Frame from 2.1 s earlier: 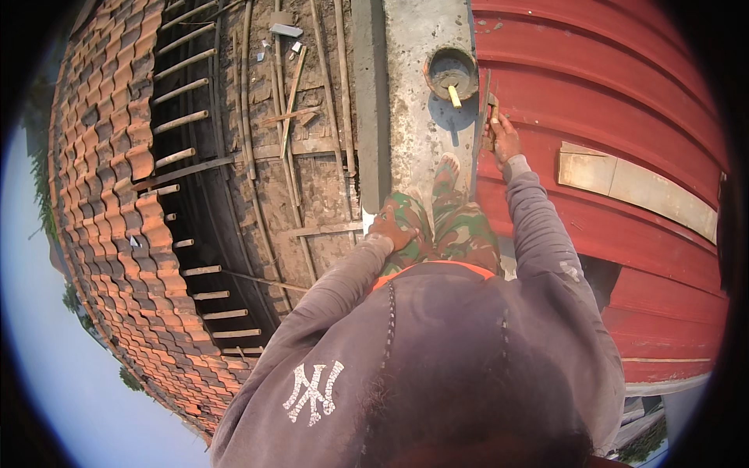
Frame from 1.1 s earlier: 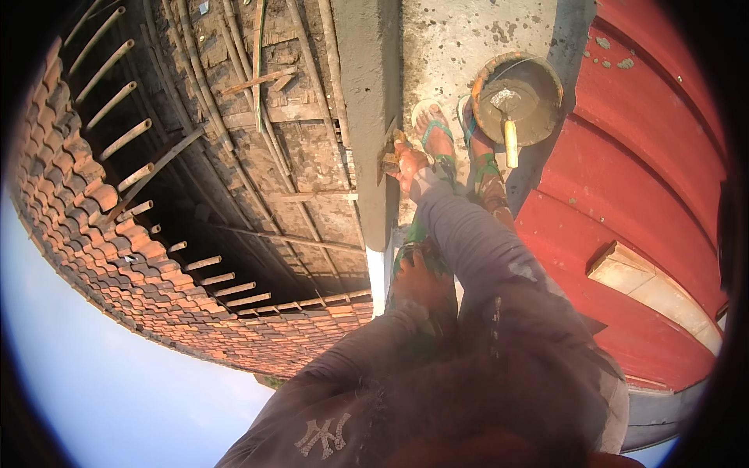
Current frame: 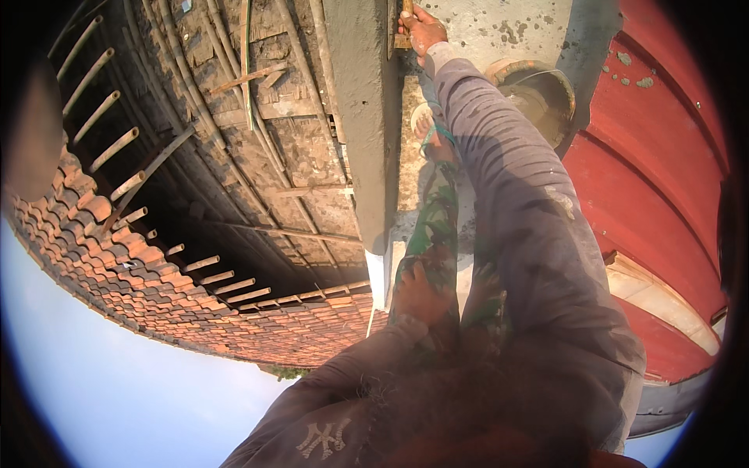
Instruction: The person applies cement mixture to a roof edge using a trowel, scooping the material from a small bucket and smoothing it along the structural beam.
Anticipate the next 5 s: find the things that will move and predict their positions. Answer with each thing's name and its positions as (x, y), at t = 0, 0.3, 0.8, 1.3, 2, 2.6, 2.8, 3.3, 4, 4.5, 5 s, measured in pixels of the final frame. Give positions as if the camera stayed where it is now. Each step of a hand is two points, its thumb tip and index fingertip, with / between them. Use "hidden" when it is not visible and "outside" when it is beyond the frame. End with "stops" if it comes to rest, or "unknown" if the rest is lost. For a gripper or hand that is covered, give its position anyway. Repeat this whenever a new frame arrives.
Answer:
rectangular plastering float with wooden handle: (400, 21) (405, 100) (398, 141) (368, 25) (366, 50) (362, 56) (361, 81) (386, 83) (420, 89) (411, 151) (407, 166)
right hand: (401, 15)/(406, 5) (402, 97)/(407, 89) (404, 129)/(401, 129) outside (362, 14)/outside (357, 16)/outside (356, 91)/(380, 81) outside (420, 84)/(416, 78) (412, 138)/(410, 136) (408, 150)/(409, 145)

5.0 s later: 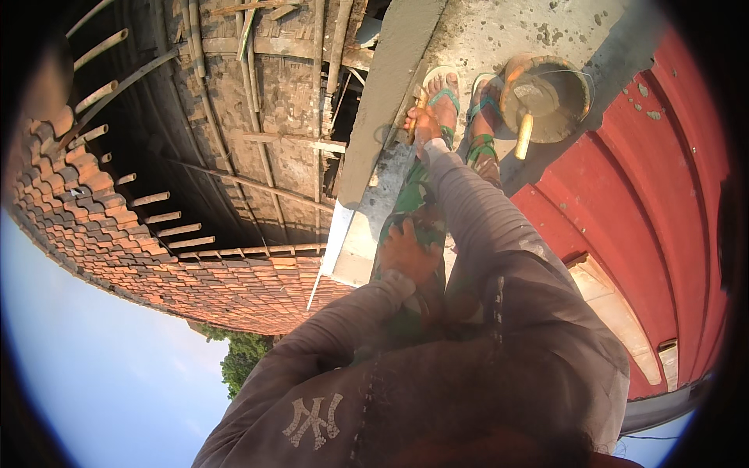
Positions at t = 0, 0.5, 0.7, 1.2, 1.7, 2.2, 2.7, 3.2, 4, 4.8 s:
rectangular plastering float with wooden handle: (412, 117) (425, 29) (379, 104) (388, 68) (371, 110) (395, 47) (371, 111) stops
pointed trowel with yellow handle: (528, 115) (528, 115) (528, 115) (528, 115) (528, 115) (528, 115) (520, 106) (524, 109) (533, 108) (453, 34)
left hand: (434, 247)/(403, 222) (443, 255)/(413, 230) (443, 281)/(413, 252) (427, 285)/(403, 261) (416, 285)/(396, 262) (419, 280)/(398, 255) (419, 273)/(396, 248) (417, 266)/(396, 239) (419, 265)/(399, 235) (424, 267)/(400, 243)
right hand: (413, 103)/(414, 100) (419, 30)/(437, 14) (373, 124)/(387, 118) (383, 70)/(402, 59) (368, 125)/(384, 120) (379, 62)/(402, 55) (492, 110)/(502, 115) (516, 132)/(525, 130) (519, 129)/(511, 138) (441, 72)/(450, 70)

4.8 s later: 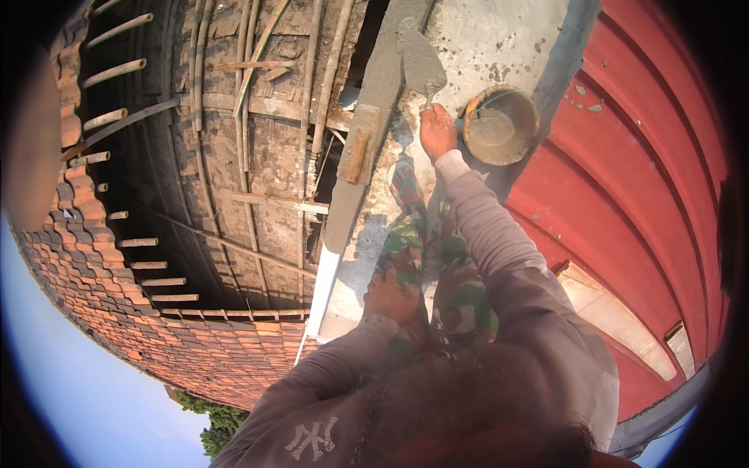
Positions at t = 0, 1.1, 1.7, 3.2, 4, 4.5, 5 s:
rectangular plastering float with wooden handle: (359, 149) (359, 149) (359, 149) (361, 137) (394, 36) (392, 29) (390, 23)
pointed trowel with yellow handle: (425, 77) (501, 140) (506, 122) (501, 143) stops
left hand: (413, 289)/(388, 270) (406, 283)/(384, 263) (405, 281)/(382, 258) (411, 297)/(393, 279) (427, 273)/(399, 257) (441, 255)/(411, 226) (422, 249)/(395, 223)
right hand: (417, 108)/(424, 108) (493, 154)/(497, 161) (497, 139)/(490, 147) (347, 158)/(367, 154) (383, 52)/(404, 51) outside (406, 47)/(413, 38)

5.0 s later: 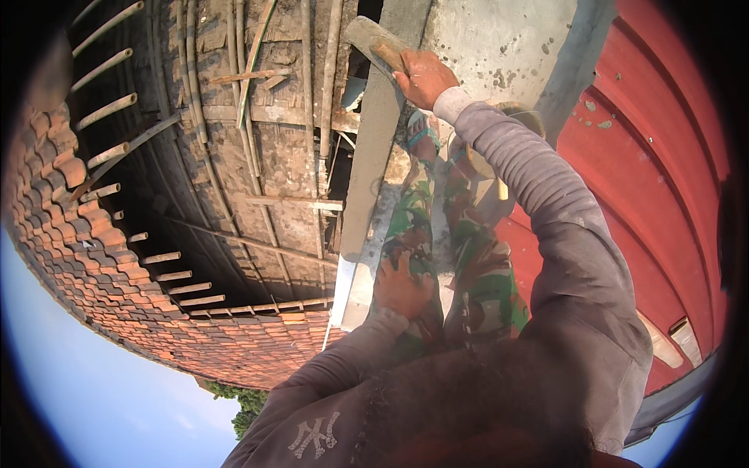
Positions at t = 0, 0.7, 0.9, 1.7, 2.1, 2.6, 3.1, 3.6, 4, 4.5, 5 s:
rectangular plastering float with wooden handle: (382, 48) (401, 21) (397, 6) (382, 64) (431, 76) (407, 114) (438, 19) (421, 93) (421, 2) (375, 135) (418, 94)
right hand: (401, 74)/(408, 61) (393, 48)/(409, 39) (396, 17)/(415, 15) (373, 87)/(389, 81) (427, 78)/(427, 73) (407, 109)/(400, 110) (440, 12)/(433, 12) (415, 107)/(424, 102) outside (370, 151)/(386, 143) (414, 90)/(411, 92)

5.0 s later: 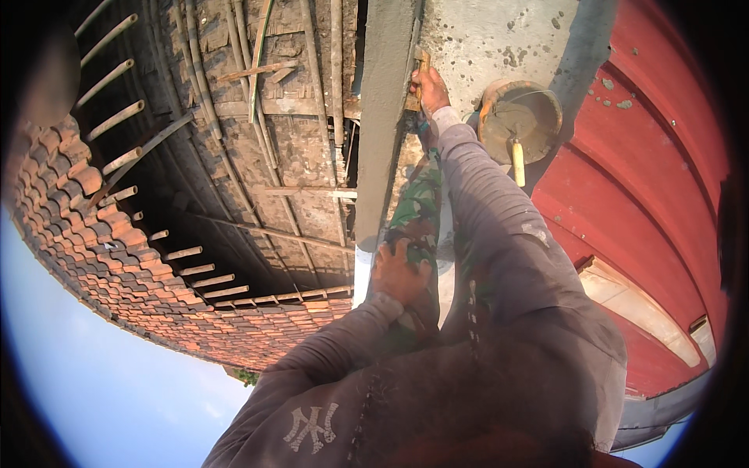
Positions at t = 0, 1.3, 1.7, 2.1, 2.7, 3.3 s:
rectangular plastering float with wooden handle: (419, 80) outside (368, 129) (540, 130) (581, 229) (614, 255)
left hand: (424, 265)/(403, 241) (441, 266)/(417, 247) (441, 266)/(416, 246) (436, 266)/(410, 245) (356, 286)/(362, 271) outside
right hand: (414, 76)/(412, 77) outside (373, 151)/(388, 139) (526, 157)/(542, 147) (568, 254)/(579, 238) (591, 271)/(599, 260)

